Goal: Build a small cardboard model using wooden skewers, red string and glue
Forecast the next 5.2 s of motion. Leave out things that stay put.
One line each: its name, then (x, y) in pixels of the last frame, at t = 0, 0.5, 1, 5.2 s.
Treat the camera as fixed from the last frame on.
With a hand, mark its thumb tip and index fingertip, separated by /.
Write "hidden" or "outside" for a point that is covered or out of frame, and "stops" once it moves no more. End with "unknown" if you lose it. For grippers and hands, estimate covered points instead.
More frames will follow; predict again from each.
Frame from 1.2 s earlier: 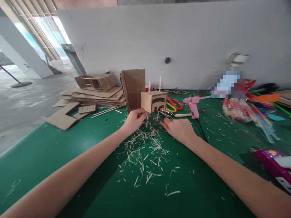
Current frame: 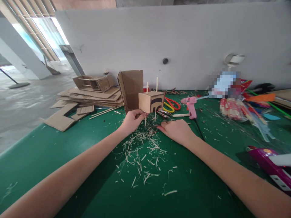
small cardboard box with wooden skewers: (151, 102) (151, 102) (158, 106) (158, 108)
metal utility knife: (156, 126) (164, 130) (174, 130) (174, 130)
left hand: (146, 114)/(147, 117) (148, 116)/(146, 118) (152, 119)/(152, 119) (151, 120)/(149, 99)
right hand: (159, 126)/(166, 128) (165, 124)/(171, 127) (165, 113)/(171, 95) outside/(136, 166)

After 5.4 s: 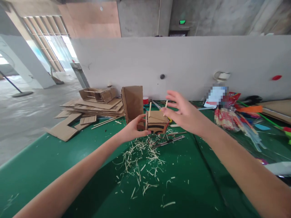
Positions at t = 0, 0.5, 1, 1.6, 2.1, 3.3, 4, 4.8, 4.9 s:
small cardboard box with wooden skewers: (157, 122) (153, 120) (152, 119) (148, 121) (151, 108) (147, 112) stops
tall open cardboard frame: (133, 103) (133, 103) (133, 103) (133, 103) (133, 109) (145, 113) stops
red string: hidden hidden hidden (150, 115) (152, 100) (146, 106) hidden hidden hidden
left hand: (151, 132)/(150, 117) (150, 127)/(147, 117) (141, 107)/(146, 119) (146, 124)/(143, 107) (130, 103)/(123, 86) (138, 109)/(137, 90) (141, 96)/(142, 96) (137, 96)/(141, 95) (137, 96)/(141, 95)
right hand: (163, 110)/(166, 90) (156, 117)/(161, 93) (158, 122)/(154, 108) (159, 110)/(149, 114) (153, 111)/(155, 103) (150, 115)/(150, 107) (150, 114)/(151, 108) (151, 116)/(154, 108) (151, 116)/(154, 108)

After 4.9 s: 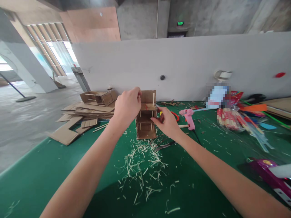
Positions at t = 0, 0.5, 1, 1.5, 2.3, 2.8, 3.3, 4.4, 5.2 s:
right hand: (152, 118)/(155, 110) (153, 117)/(155, 110) (154, 118)/(155, 110) (153, 119)/(155, 110) (151, 121)/(155, 108) (152, 121)/(155, 108) (153, 119)/(155, 106) (153, 110)/(157, 90) (152, 101)/(150, 95)

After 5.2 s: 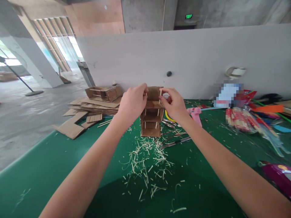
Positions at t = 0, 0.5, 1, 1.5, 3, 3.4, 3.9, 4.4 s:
left hand: (144, 95)/(148, 94) (144, 95)/(148, 94) (143, 96)/(149, 94) (143, 96)/(148, 95) (146, 94)/(149, 94) (145, 94)/(155, 85) (149, 96)/(163, 89) (150, 97)/(163, 89)
right hand: (161, 97)/(158, 91) (159, 97)/(155, 91) (163, 97)/(160, 85) (186, 112)/(186, 108) (161, 112)/(159, 92) stops

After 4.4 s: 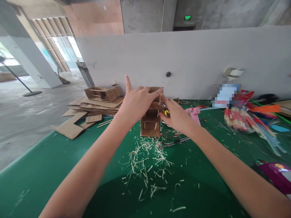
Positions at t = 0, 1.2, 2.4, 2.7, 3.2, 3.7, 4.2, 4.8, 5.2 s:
red string: hidden (166, 122) (176, 55) (158, 83) (161, 92) (148, 83) hidden hidden hidden
right hand: (160, 112)/(158, 93) (170, 123)/(169, 126) (169, 43)/(168, 45) (160, 85)/(155, 82) (163, 94)/(160, 93) (145, 81)/(145, 77) (167, 98)/(175, 104) (189, 122)/(196, 127) (193, 116)/(193, 116)

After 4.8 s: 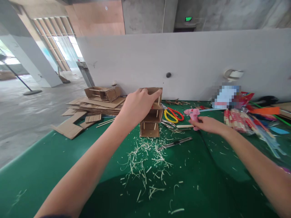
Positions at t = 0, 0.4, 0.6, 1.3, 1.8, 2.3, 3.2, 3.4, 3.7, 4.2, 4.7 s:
pink hot glue gun: (193, 116) (199, 112) (193, 120) (173, 129) (172, 129) (172, 129) (205, 115) (205, 118) stops
left hand: (146, 100)/(160, 90) (146, 100)/(160, 89) (146, 100)/(159, 90) (150, 101)/(159, 91) (149, 102)/(158, 90) (150, 103)/(158, 91) (157, 98)/(161, 96) unknown
right hand: (190, 124)/(196, 128) (193, 118)/(194, 118) (187, 124)/(188, 128) (169, 133)/(176, 138) (169, 132)/(172, 137) (169, 132)/(174, 138) (200, 115)/(200, 123) (200, 116)/(201, 125) (201, 127)/(214, 135) (191, 131)/(191, 134) (185, 115)/(185, 119)

